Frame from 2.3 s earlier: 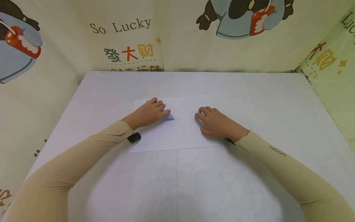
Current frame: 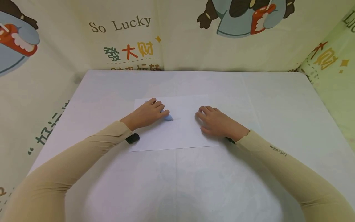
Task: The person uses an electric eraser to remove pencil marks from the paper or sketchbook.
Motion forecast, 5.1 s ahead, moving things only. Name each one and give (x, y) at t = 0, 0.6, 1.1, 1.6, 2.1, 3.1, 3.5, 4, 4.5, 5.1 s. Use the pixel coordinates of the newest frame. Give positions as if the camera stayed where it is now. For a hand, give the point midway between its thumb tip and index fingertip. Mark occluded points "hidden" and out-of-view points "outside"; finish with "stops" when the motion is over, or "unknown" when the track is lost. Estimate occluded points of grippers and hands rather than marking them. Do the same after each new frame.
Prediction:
light blue electric eraser: (168, 117) (166, 117) (167, 116) (167, 115) (168, 116) (168, 117) (167, 116) (174, 115) (176, 115) (166, 117)
left hand: (162, 111) (160, 111) (161, 110) (161, 110) (162, 111) (163, 112) (160, 111) (168, 110) (171, 110) (160, 111)

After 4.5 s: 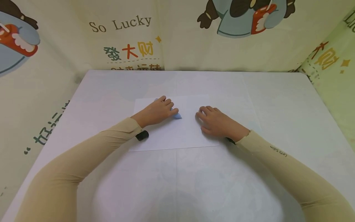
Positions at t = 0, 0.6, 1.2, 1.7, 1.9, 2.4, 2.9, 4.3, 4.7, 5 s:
light blue electric eraser: (176, 115) (166, 117) (173, 116) (176, 116) (173, 116) (166, 117) (167, 118) (168, 117) stops
left hand: (171, 110) (160, 111) (167, 111) (171, 110) (167, 110) (159, 112) (161, 112) (161, 111) (161, 112) (164, 112)

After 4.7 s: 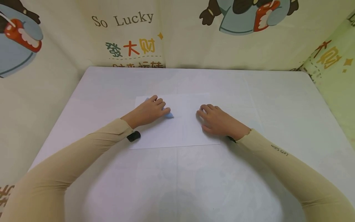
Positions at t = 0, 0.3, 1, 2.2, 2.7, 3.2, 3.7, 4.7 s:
light blue electric eraser: (169, 115) (171, 114) (177, 113) (169, 112) (173, 112) (176, 113) (169, 114) (173, 112)
left hand: (162, 109) (165, 109) (171, 107) (163, 107) (167, 106) (169, 107) (163, 109) (166, 107)

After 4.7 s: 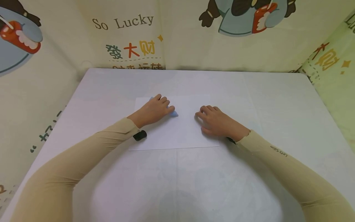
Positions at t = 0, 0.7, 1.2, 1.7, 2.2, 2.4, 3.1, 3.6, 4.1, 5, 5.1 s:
left hand: (166, 108) (166, 110) (174, 109) (165, 109) (164, 110) (167, 110) (168, 110) (163, 111) (170, 110) (162, 111) (162, 111)

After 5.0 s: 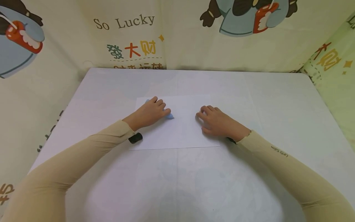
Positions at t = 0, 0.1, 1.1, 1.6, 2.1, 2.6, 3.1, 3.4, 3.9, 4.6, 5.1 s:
left hand: (162, 111) (162, 111) (164, 111) (164, 110) (167, 110) (167, 109) stops

